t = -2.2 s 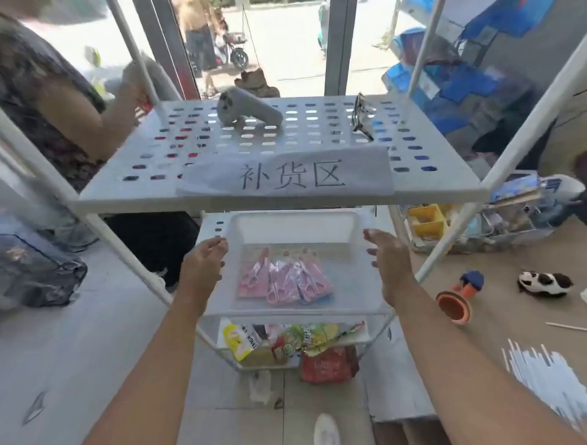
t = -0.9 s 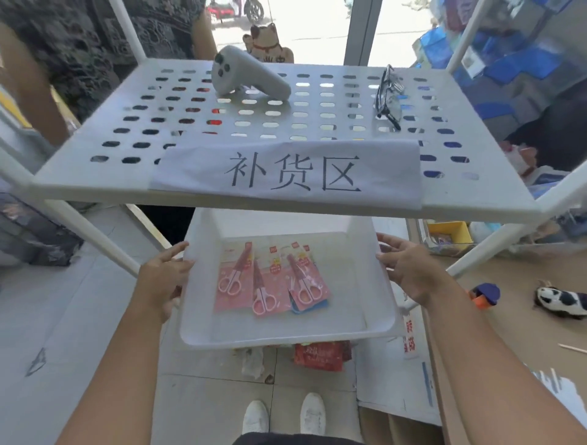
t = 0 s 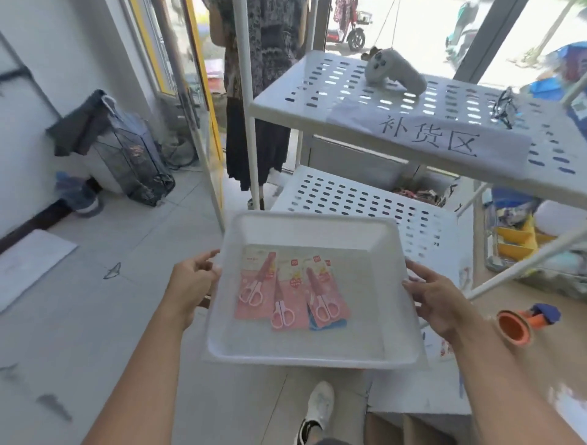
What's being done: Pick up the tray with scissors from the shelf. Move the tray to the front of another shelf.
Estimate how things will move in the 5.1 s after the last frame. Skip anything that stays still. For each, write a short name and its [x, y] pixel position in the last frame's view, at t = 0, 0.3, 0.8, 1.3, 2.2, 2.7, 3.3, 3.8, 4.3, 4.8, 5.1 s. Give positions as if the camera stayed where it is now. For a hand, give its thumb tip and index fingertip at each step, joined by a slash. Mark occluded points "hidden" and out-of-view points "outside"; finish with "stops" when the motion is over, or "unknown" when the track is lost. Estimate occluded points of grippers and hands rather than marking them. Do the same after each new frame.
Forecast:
white plastic tray: [314, 289] [235, 324] outside outside hidden hidden hidden hidden outside outside outside
pink scissors package: [256, 284] [169, 336] outside outside hidden hidden hidden hidden hidden outside hidden
pink scissors package: [324, 292] [247, 324] outside outside hidden hidden hidden hidden outside outside outside
pink scissors package: [290, 295] [212, 339] outside outside hidden hidden hidden hidden hidden outside outside
blue scissors package: [327, 317] [255, 355] outside outside outside hidden hidden hidden hidden outside hidden
left hand: [220, 267]/[223, 248] [102, 338]/[105, 310] outside unknown
right hand: [402, 284]/[398, 260] [324, 291]/[317, 268] [94, 336]/[70, 318] outside outside outside unknown

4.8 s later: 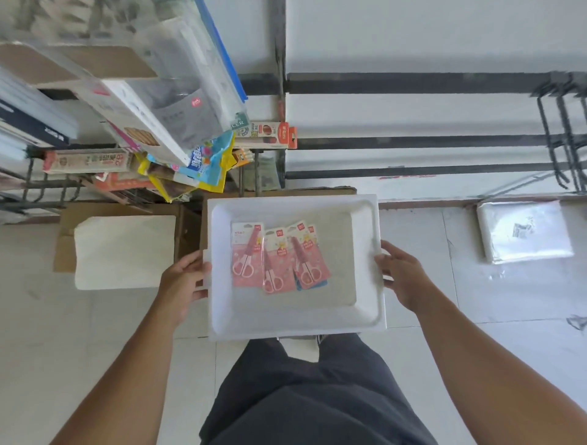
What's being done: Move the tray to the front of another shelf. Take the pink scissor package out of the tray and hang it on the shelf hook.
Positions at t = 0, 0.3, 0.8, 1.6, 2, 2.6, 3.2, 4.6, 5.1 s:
white plastic tray: [294, 266] [296, 269] [296, 287] [291, 252] stops
pink scissors package: [247, 254] [244, 262] [246, 281] [247, 248] [247, 248] [256, 244] [255, 257] hidden hidden
pink scissors package: [307, 255] [308, 264] [307, 277] [297, 248] [297, 248] [298, 243] [302, 248] hidden hidden
pink scissors package: [278, 261] [276, 270] [278, 285] [276, 256] stops
blue scissors package: [312, 279] [312, 290] [314, 301] [299, 265] stops
left hand: [210, 265]/[208, 250] [204, 263]/[206, 248] [208, 291]/[207, 275] [211, 249]/[206, 238] [260, 256]/[252, 246] [265, 254]/[252, 243] [262, 251]/[249, 242] unknown
right hand: [378, 260]/[371, 242] [383, 263]/[373, 246] [376, 275]/[366, 258] [333, 247]/[339, 229] [299, 259]/[303, 242] [291, 265]/[309, 247] [310, 251]/[306, 248] unknown

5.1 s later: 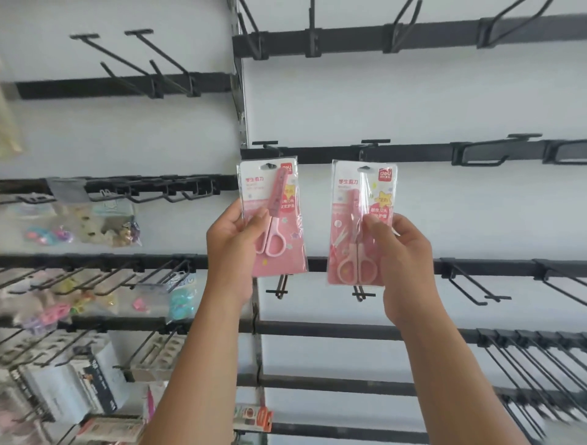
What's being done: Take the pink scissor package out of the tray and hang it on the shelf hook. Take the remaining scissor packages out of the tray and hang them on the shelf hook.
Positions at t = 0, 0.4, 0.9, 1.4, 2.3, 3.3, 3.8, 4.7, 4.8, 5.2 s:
pink scissors package: [361, 223] [362, 221] [371, 209] stops
left hand: [267, 214]/[271, 198] [268, 209]/[274, 200] [262, 212]/[266, 199] [260, 216]/[261, 205] [294, 351]/[283, 323] outside outside outside outside outside
right hand: [369, 218]/[360, 222] [369, 217]/[361, 221] [379, 204]/[372, 209] [376, 204]/[369, 213] [345, 350]/[345, 320] outside outside outside outside outside

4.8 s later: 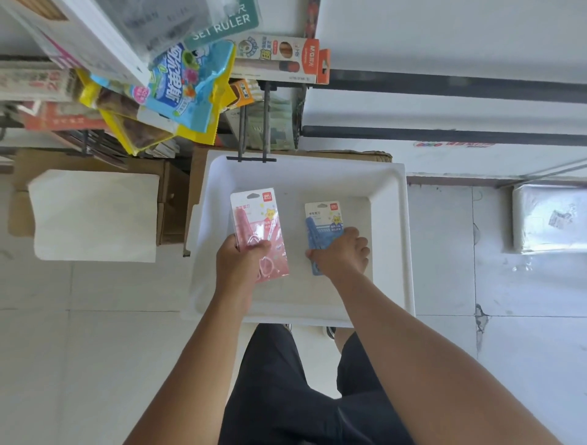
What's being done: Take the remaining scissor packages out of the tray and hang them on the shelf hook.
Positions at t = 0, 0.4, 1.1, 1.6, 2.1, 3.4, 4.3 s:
pink scissors package: [260, 234] [267, 237] outside hidden hidden hidden hidden
blue scissors package: [326, 234] [331, 235] outside hidden hidden hidden hidden
right hand: [309, 251]/[345, 236] [341, 245]/[335, 240] outside unknown

